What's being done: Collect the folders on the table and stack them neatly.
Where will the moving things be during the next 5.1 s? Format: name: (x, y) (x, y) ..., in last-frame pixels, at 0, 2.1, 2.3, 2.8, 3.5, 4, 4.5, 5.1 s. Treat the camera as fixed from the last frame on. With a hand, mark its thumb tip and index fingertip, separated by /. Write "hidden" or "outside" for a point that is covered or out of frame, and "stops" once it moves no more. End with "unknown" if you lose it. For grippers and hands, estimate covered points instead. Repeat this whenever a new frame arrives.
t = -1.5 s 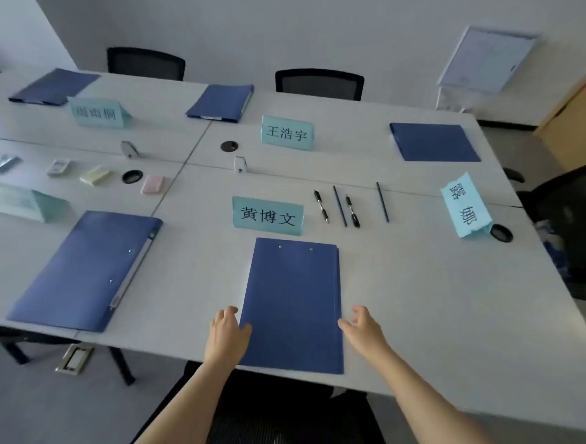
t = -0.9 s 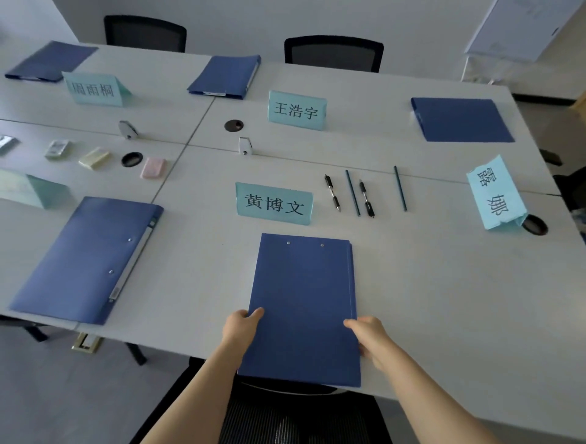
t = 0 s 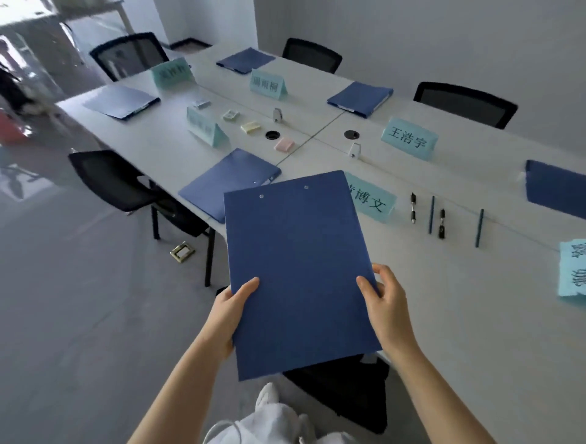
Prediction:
blue folder: (300, 273) (89, 176) (84, 176) (60, 178) outside hidden hidden hidden
blue folder: (227, 180) (222, 175) (219, 175) (180, 155) (8, 182) outside outside outside
left hand: (260, 279)/(263, 284) (61, 170)/(68, 179) (55, 169)/(62, 179) (27, 171)/(39, 180) outside outside outside outside
right hand: (359, 275)/(360, 271) (208, 200)/(234, 205) (211, 199)/(225, 203) (169, 180)/(177, 181) (46, 177)/(49, 167) (32, 156)/(42, 159) (6, 120)/(8, 123) outside

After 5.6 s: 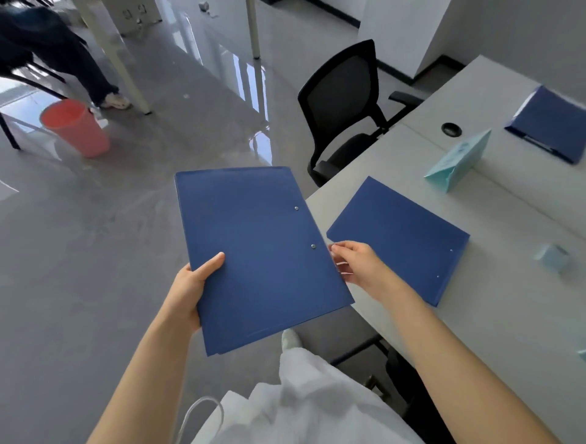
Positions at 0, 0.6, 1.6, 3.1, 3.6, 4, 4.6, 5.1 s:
blue folder: (259, 256) (234, 168) (226, 114) (225, 95) hidden hidden hidden hidden
blue folder: (403, 238) (401, 239) (352, 215) (318, 87) (258, 87) (238, 56) (279, 34) (327, 7)
left hand: (226, 254)/(228, 256) (214, 159)/(215, 161) (211, 102)/(213, 105) (222, 57)/(229, 79) (218, 49)/(222, 67) (203, 17)/(209, 29) outside/(255, 1) outside
right hand: (332, 248)/(325, 252) (338, 214)/(341, 216) (286, 190)/(282, 206) (294, 119)/(303, 112) (277, 104)/(275, 98) (262, 47)/(266, 61) (293, 9)/(296, 15) outside

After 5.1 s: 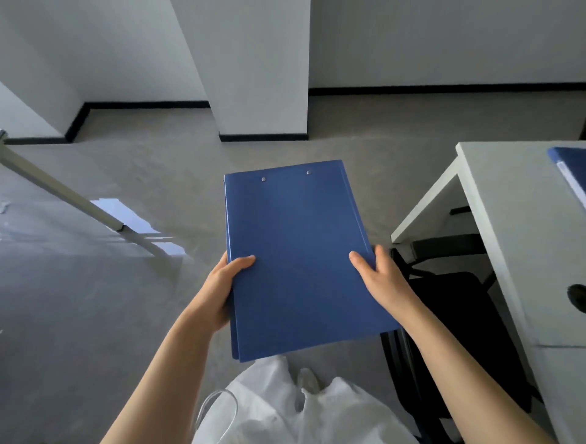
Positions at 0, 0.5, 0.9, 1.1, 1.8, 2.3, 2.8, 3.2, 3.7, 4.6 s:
blue folder: (304, 260) (303, 137) (351, 98) (383, 77) (465, 24) (521, 22) outside outside outside outside
blue folder: (572, 170) (572, 170) (572, 170) (572, 170) (572, 170) (572, 170) outside outside outside outside
left hand: (257, 258)/(259, 244) (271, 122)/(272, 125) (328, 77)/(329, 84) (364, 56)/(364, 63) (458, 2)/(452, 14) outside/(515, 13) outside outside outside outside
right hand: (351, 252)/(355, 257) (339, 142)/(345, 154) (383, 106)/(385, 113) (416, 85)/(415, 93) (506, 56)/(492, 62) (542, 78)/(535, 82) (559, 133)/(583, 149) (554, 114)/(571, 129) (557, 118)/(543, 130) outside

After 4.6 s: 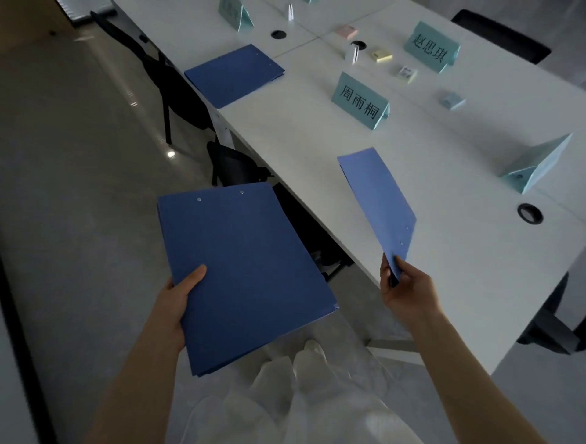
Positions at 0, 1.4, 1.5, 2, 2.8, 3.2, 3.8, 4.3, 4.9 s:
blue folder: (381, 206) (143, 205) (145, 189) (116, 135) (106, 62) (109, 50) (105, 48) (100, 46) (22, 21)
blue folder: (234, 75) (234, 75) (234, 75) (234, 75) (234, 75) (235, 76) (236, 78) (207, 46) (75, 11)
left hand: (208, 267)/(206, 264) (75, 193)/(86, 199) (77, 174)/(87, 179) (58, 110)/(66, 120) (64, 29)/(70, 40) (74, 18)/(78, 28) (69, 14)/(76, 25) (60, 6)/(71, 20) outside/(15, 12)
right hand: (399, 263)/(388, 250) (177, 174)/(172, 165) (165, 152)/(170, 144) (130, 96)/(138, 91) (185, 69)/(185, 79) unknown

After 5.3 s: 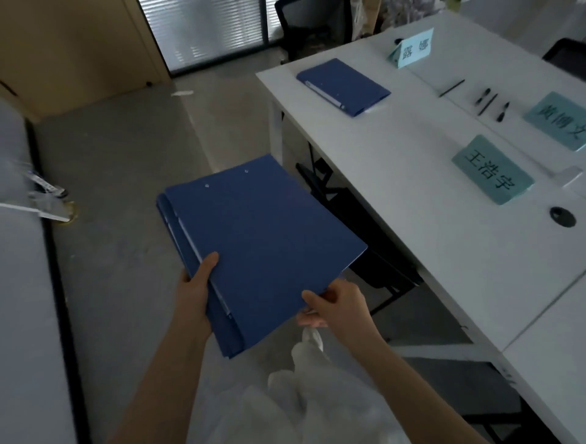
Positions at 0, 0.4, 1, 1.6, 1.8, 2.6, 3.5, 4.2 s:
blue folder: (261, 245) (226, 205) (229, 148) (204, 79) (214, 68) (260, 25) (278, 12) (282, 18)
blue folder: (343, 87) (343, 87) (343, 87) (343, 87) (343, 87) (343, 87) (345, 86) (326, 84)
left hand: (218, 253)/(208, 254) (188, 201)/(179, 206) (182, 123)/(189, 133) (167, 32)/(173, 50) (184, 31)/(187, 39) outside outside outside
right hand: (306, 294)/(311, 300) (305, 199)/(303, 213) (254, 109)/(257, 126) (222, 52)/(238, 60) (232, 41)/(246, 50) (277, 0)/(288, 12) (312, 55)/(324, 65) (293, 60)/(308, 61)

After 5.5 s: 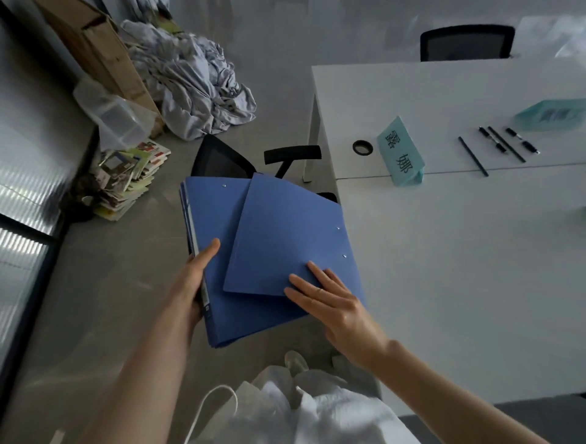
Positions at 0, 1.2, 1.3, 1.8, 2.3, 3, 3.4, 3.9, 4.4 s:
blue folder: (291, 240) (118, 238) (94, 233) (90, 181) (126, 104) (174, 40) (235, 30) (296, 22) (348, 26)
left hand: (220, 238)/(230, 244) (45, 252)/(62, 250) (18, 247)/(34, 244) (21, 176)/(34, 176) (76, 93)/(87, 93) (132, 6)/(142, 14) outside/(213, 5) outside outside
right hand: (323, 306)/(288, 284) (153, 202)/(159, 184) (128, 199)/(135, 182) (112, 150)/(123, 140) (146, 78)/(153, 71) (182, 10)/(191, 26) outside/(247, 11) outside/(312, 4) (352, 0)/(356, 12)

